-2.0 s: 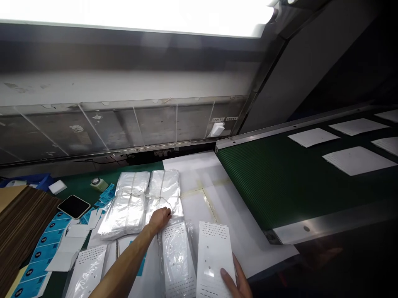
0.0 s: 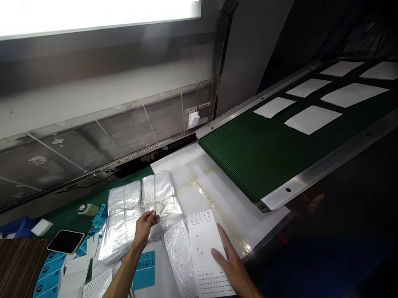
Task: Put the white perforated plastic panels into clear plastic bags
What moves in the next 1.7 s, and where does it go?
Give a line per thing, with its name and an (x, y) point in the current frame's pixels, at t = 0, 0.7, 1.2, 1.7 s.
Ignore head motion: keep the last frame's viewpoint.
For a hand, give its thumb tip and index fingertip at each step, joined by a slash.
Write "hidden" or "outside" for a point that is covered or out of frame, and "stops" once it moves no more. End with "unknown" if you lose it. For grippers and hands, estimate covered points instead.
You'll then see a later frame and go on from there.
stack of white perforated panels: (209, 254) (174, 233) (181, 226) (176, 271)
clear plastic bag: (162, 214) (179, 271) (159, 243) (171, 199)
left hand: (156, 212)/(155, 213) (160, 239)/(163, 236) (153, 245)/(150, 234) (145, 233)/(153, 224)
right hand: (216, 246)/(219, 226) (176, 246)/(174, 238) (189, 228)/(184, 223) (193, 274)/(188, 270)

